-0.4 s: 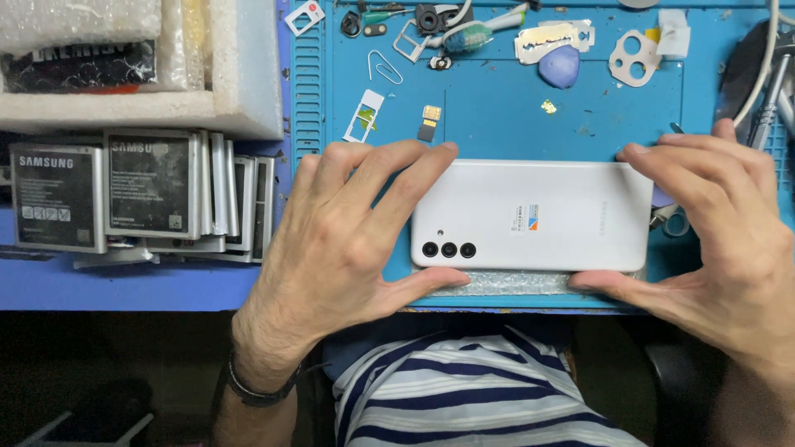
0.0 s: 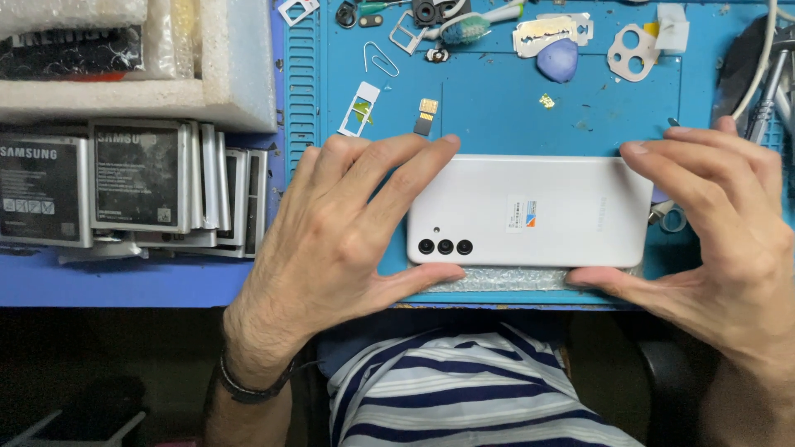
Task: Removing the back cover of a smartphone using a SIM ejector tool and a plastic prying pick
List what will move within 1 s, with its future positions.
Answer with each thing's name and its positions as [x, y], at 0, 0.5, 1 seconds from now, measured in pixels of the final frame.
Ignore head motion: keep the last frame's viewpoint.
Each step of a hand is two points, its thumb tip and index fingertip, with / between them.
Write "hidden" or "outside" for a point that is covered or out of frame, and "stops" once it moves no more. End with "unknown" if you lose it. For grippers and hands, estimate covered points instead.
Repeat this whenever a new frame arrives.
white smartphone back cover: [529, 210] [535, 213] [552, 241]
left hand: [473, 270]/[445, 144] [468, 274]/[449, 139] [455, 279]/[435, 196]
right hand: [570, 275]/[638, 151] [576, 281]/[652, 150] [615, 308]/[708, 163]

